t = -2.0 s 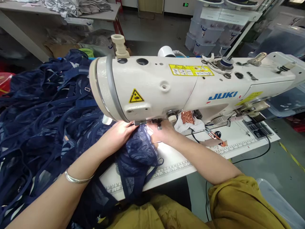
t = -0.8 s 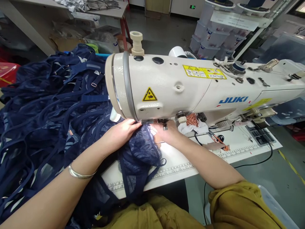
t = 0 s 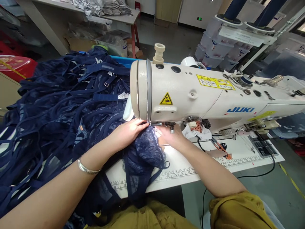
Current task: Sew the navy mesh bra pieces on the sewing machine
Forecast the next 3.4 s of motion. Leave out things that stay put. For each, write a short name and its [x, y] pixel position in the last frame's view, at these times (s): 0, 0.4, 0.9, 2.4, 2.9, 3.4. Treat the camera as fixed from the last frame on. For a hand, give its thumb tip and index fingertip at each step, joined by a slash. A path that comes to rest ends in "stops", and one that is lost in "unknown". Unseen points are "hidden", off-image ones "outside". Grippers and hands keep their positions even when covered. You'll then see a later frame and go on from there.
navy mesh bra: [144, 153] [144, 152] [144, 152] [141, 152] [137, 149] [123, 140]
left hand: [141, 129]/[148, 126] [141, 129]/[149, 126] [141, 128]/[149, 126] [143, 125]/[147, 124] [141, 126]/[145, 125] [121, 117]/[130, 114]
right hand: [159, 128]/[152, 125] [158, 128]/[152, 123] [157, 128]/[151, 123] [153, 126]/[152, 125] [154, 128]/[152, 125] [170, 116]/[167, 114]

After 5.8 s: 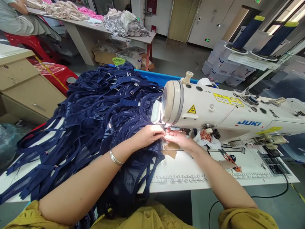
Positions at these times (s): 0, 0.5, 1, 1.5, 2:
left hand: [165, 136]/[165, 138] [165, 134]/[161, 136] [164, 135]/[160, 137] [163, 135]/[161, 136] [156, 130]/[157, 132]
right hand: [165, 138]/[166, 135] [162, 136]/[166, 139] [162, 136]/[165, 141] [162, 136]/[166, 140] [167, 129]/[168, 131]

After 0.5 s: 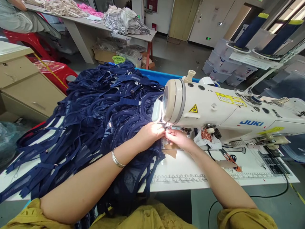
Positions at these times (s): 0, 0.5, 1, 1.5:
left hand: [165, 134]/[161, 135] [165, 135]/[161, 136] [164, 134]/[161, 136] [156, 129]/[158, 131]
right hand: [162, 135]/[167, 139] [162, 135]/[166, 141] [163, 135]/[167, 140] [167, 129]/[169, 131]

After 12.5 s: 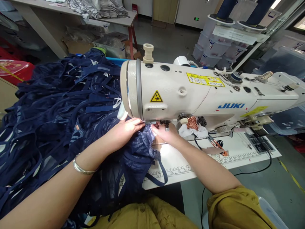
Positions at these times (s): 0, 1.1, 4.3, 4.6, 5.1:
navy mesh bra: [138, 150] [134, 150] [118, 157] [119, 155] [120, 153]
left hand: [137, 127]/[145, 126] [138, 126]/[144, 125] [139, 127]/[139, 118] [129, 131]/[134, 119] [133, 128]/[137, 121]

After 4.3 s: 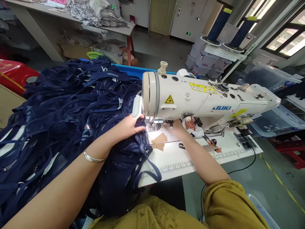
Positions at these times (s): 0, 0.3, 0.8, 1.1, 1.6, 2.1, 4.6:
left hand: [145, 127]/[144, 119] [135, 131]/[138, 120] [138, 129]/[142, 122] [148, 127]/[149, 129] stops

